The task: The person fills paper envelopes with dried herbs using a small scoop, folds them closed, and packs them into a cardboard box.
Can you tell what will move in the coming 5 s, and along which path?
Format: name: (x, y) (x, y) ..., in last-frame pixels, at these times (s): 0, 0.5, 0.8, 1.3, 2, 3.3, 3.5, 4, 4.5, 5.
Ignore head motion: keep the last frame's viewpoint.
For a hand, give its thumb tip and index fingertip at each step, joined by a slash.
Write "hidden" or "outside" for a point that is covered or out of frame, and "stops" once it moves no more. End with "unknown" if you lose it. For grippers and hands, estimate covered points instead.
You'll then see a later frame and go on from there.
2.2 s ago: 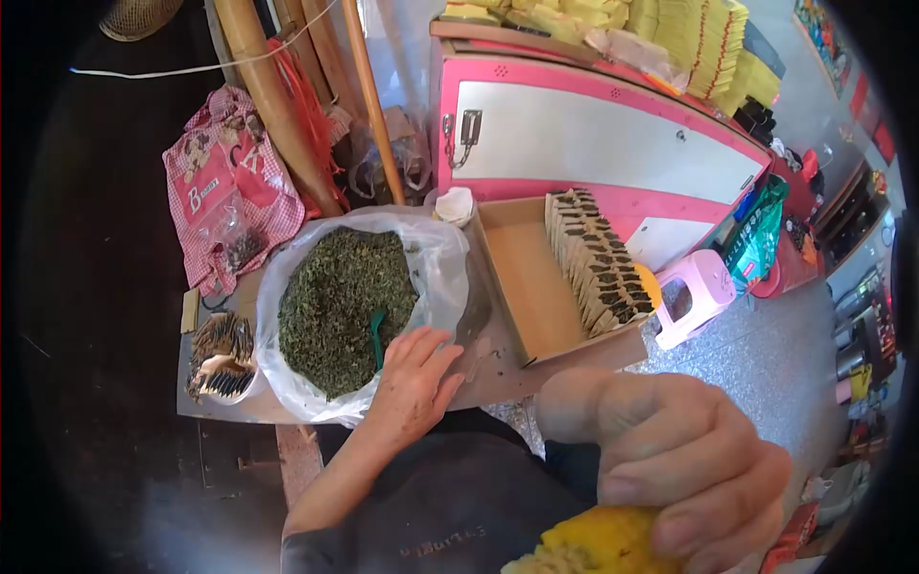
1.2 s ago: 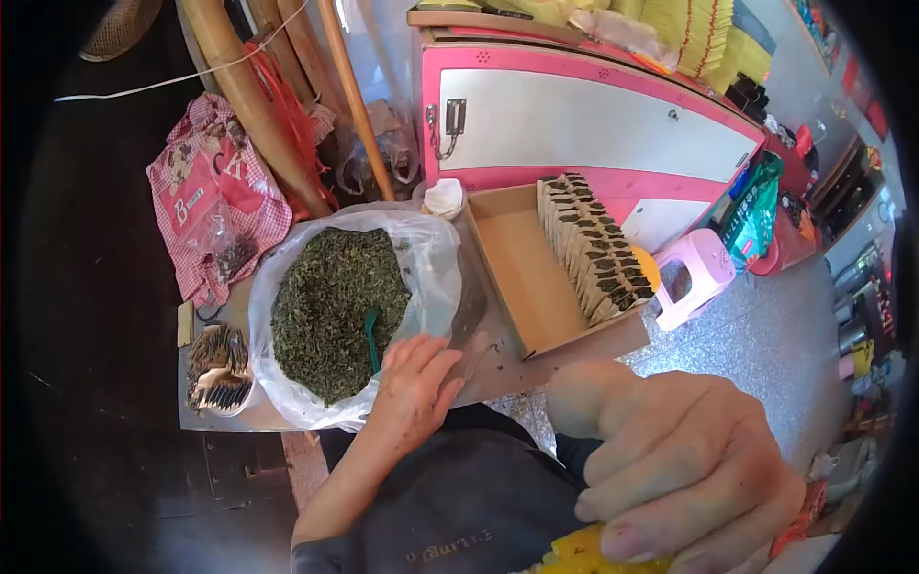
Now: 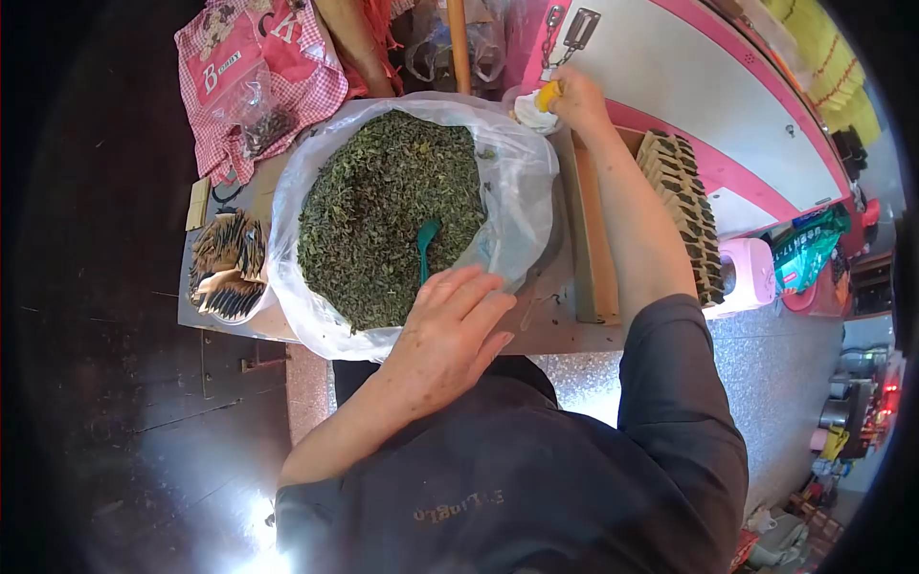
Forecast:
tan paper envelope: hidden hidden hidden (203, 295) (353, 312) (384, 312) (402, 318) (382, 307) (342, 282) (327, 279)
green plastic scoop: (425, 247) (425, 247) (425, 247) (425, 247) (425, 247) (425, 247) (425, 247) (425, 247) (425, 247) (441, 234)
right hand: (550, 98)/(554, 80) (541, 106)/(541, 97) (545, 107)/(545, 93) (556, 109)/(558, 104) (370, 288)/(365, 270) (409, 335)/(392, 312) (424, 372)/(398, 330) (403, 347)/(390, 316) (455, 255)/(434, 230) (427, 237)/(416, 228)

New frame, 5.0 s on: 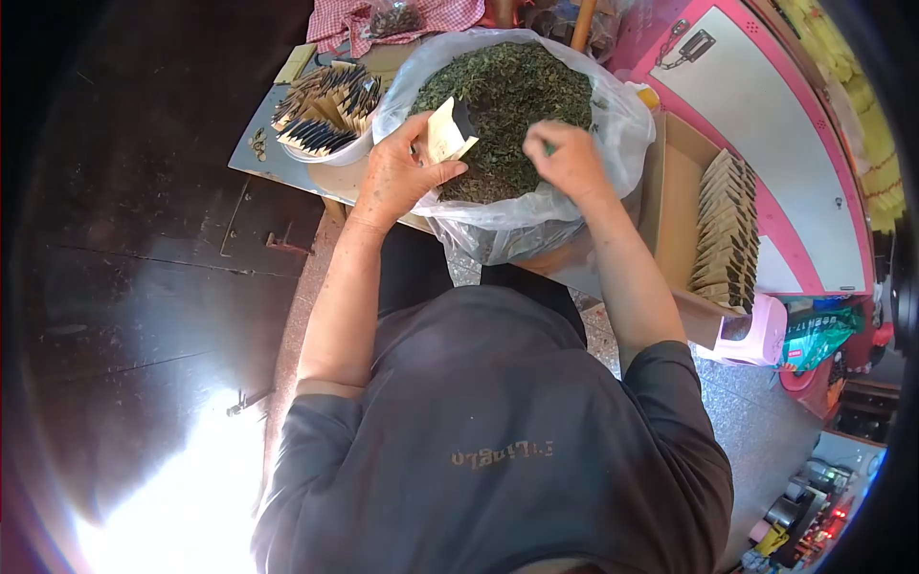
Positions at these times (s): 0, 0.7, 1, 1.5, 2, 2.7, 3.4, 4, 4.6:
tan paper envelope: (448, 133) (466, 130) (479, 126) (492, 128) (490, 126) (487, 126) (491, 128) stops
green plastic scoop: (547, 149) (555, 109) (600, 103) (580, 108) (556, 110) (567, 118) (540, 107) (553, 120) (562, 105)
left hand: (463, 169)/(442, 118) (476, 167)/(455, 117) (480, 160)/(461, 123) (487, 160)/(468, 132) (486, 160)/(464, 133) (485, 160)/(462, 133) (486, 163)/(465, 129) stops
right hand: (541, 142)/(533, 132) (537, 108)/(527, 117) (585, 96)/(569, 101) (568, 100)/(554, 105) (539, 109)/(532, 108) (561, 111)/(553, 117) (531, 103)/(523, 106) (542, 116)/(535, 122) (556, 101)/(546, 104)

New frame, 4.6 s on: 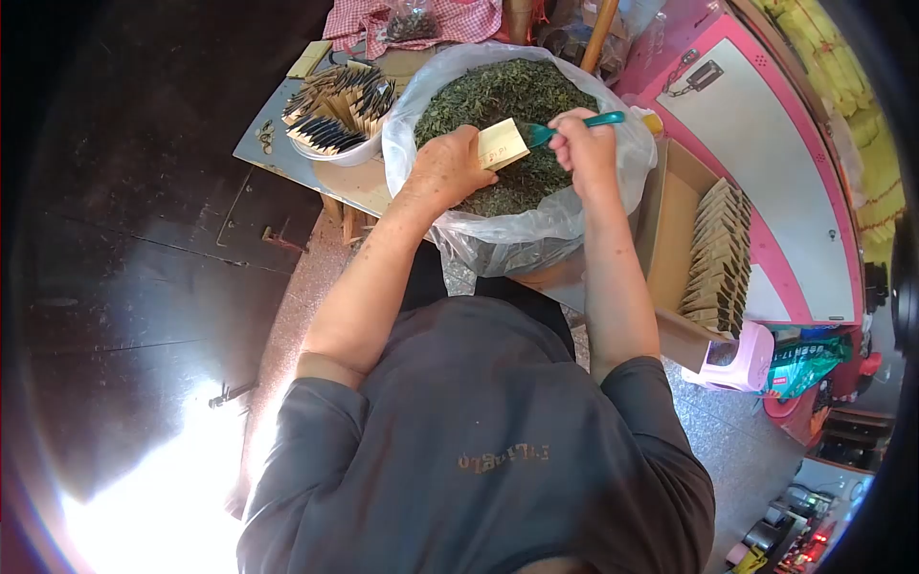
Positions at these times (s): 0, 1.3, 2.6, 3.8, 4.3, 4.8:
tan paper envelope: (501, 145) (496, 144) (529, 139) (543, 175) (697, 168) (702, 172)
green plastic scoop: (572, 126) (590, 122) hidden hidden (527, 182) (527, 182)
left hand: (493, 179)/(476, 140) (491, 180)/(473, 139) (536, 167)/(519, 125) (558, 194)/(558, 192) (585, 204)/(589, 148) (559, 196)/(565, 153)
right hand: (565, 121)/(556, 123) (581, 116)/(571, 117) (557, 141)/(552, 116) (587, 191)/(593, 194) (711, 171)/(710, 168) (718, 164)/(718, 164)

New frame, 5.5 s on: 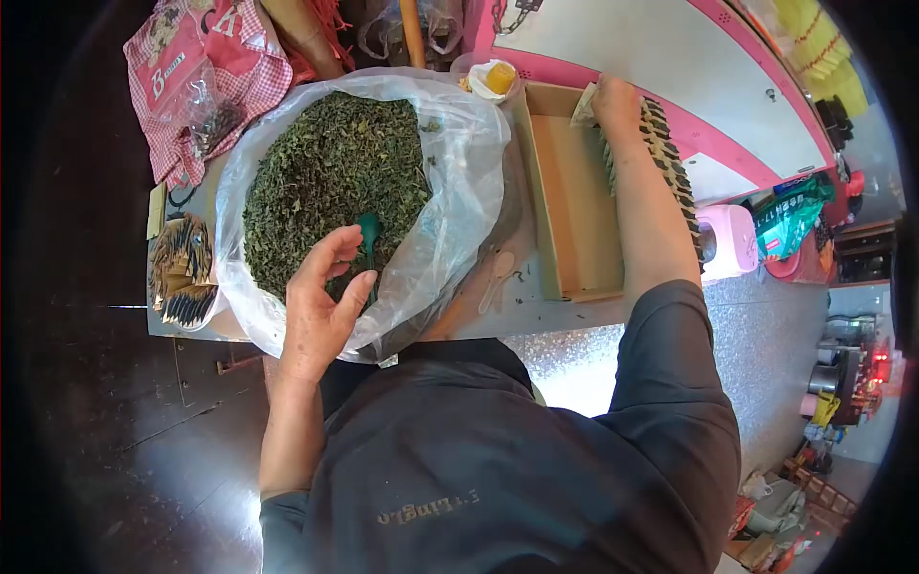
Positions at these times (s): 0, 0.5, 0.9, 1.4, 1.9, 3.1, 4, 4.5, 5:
tan paper envelope: hidden hidden hidden hidden (163, 314) (279, 297) (307, 307) (323, 310) (325, 311)
left hand: (371, 276)/(356, 230) (364, 277)/(348, 233) (272, 298)/(249, 270) (158, 332)/(152, 326) (168, 322)/(164, 323) (278, 313)/(283, 261) (341, 308)/(323, 272) (342, 314)/(283, 265) (352, 334)/(283, 265)
right hand: (602, 85)/(600, 84) (600, 88)/(604, 82) (597, 82)/(606, 59) (493, 190)/(477, 173) (467, 265)/(454, 251) (321, 303)/(323, 304) (335, 340)/(301, 319) (332, 362)/(325, 318) (350, 335)/(344, 316)

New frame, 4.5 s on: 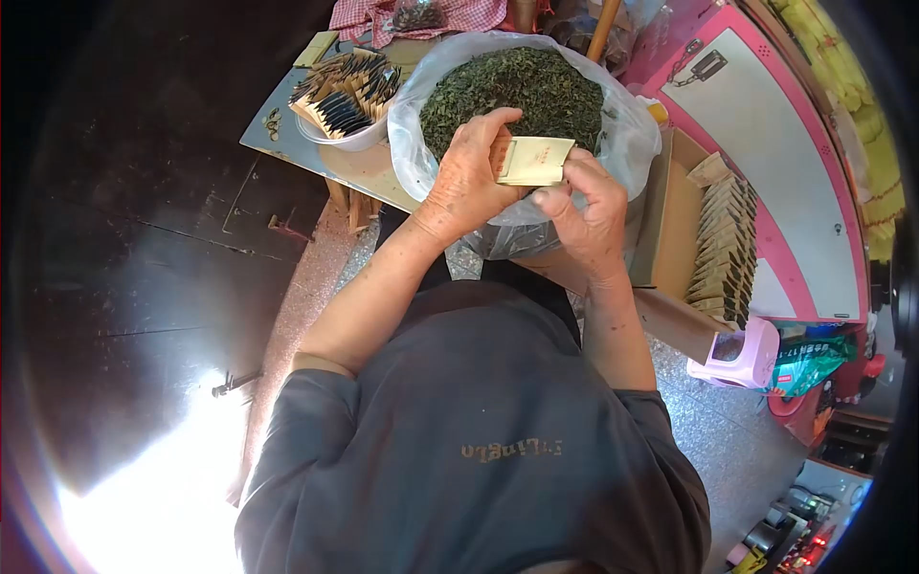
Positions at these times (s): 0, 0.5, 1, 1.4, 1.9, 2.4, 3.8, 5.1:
tan paper envelope: (534, 161) (537, 162) (534, 172) (534, 172) (528, 159) (504, 147) (474, 128) (506, 132)
green plastic scoop: (532, 164) (532, 164) (532, 164) hidden hidden hidden (552, 129) (587, 121)
left hand: (524, 182)/(517, 115) (528, 199)/(522, 113) (518, 196)/(533, 182) (507, 182)/(534, 146) (522, 189)/(525, 144) (508, 185)/(502, 134) (482, 164)/(467, 119) (497, 162)/(478, 134)
right hand: (537, 191)/(541, 163) (560, 182)/(555, 170) (564, 199)/(552, 187) (537, 220)/(524, 178) (526, 207)/(520, 171) (536, 175)/(526, 150) (533, 132)/(527, 141) (562, 119)/(552, 119)

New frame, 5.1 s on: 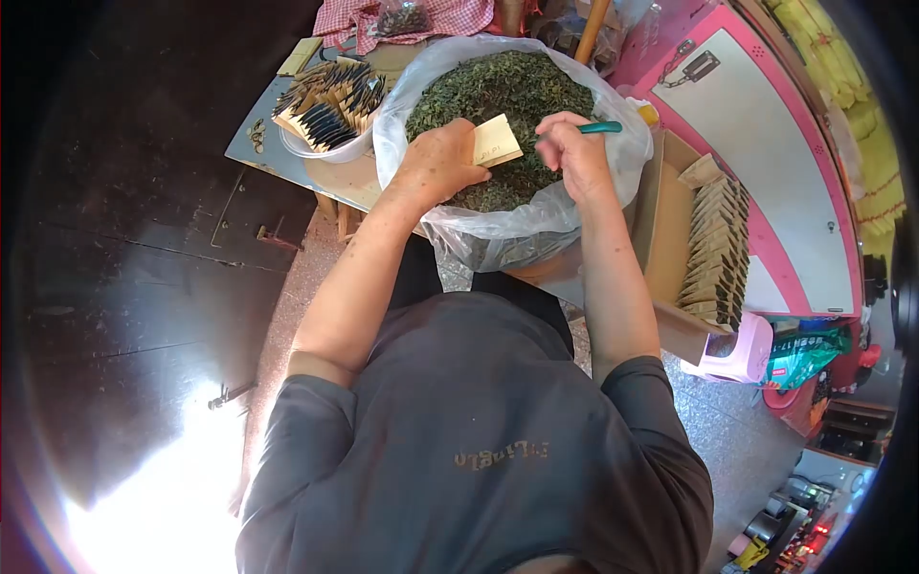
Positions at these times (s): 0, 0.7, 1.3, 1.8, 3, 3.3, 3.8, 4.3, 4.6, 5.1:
green plastic scoop: (577, 129) (549, 123) (535, 132) (600, 121) (593, 117) (543, 133) (599, 120) (549, 115) (548, 114) (545, 129)
left hand: (485, 174)/(466, 145) (508, 167)/(490, 120) (499, 167)/(477, 117) (502, 167)/(481, 119) (503, 167)/(485, 123) (502, 167)/(484, 120) (503, 167)/(485, 122) (505, 170)/(487, 122) (503, 169)/(484, 122) (501, 168)/(480, 121)
right hand: (552, 128)/(541, 128) (533, 128)/(537, 122) (525, 132)/(526, 131) (583, 113)/(577, 111) (578, 115)/(577, 114) (527, 138)/(524, 141) (579, 115)/(574, 113) (531, 118)/(529, 120) (537, 112)/(538, 115) (537, 127)/(536, 126)

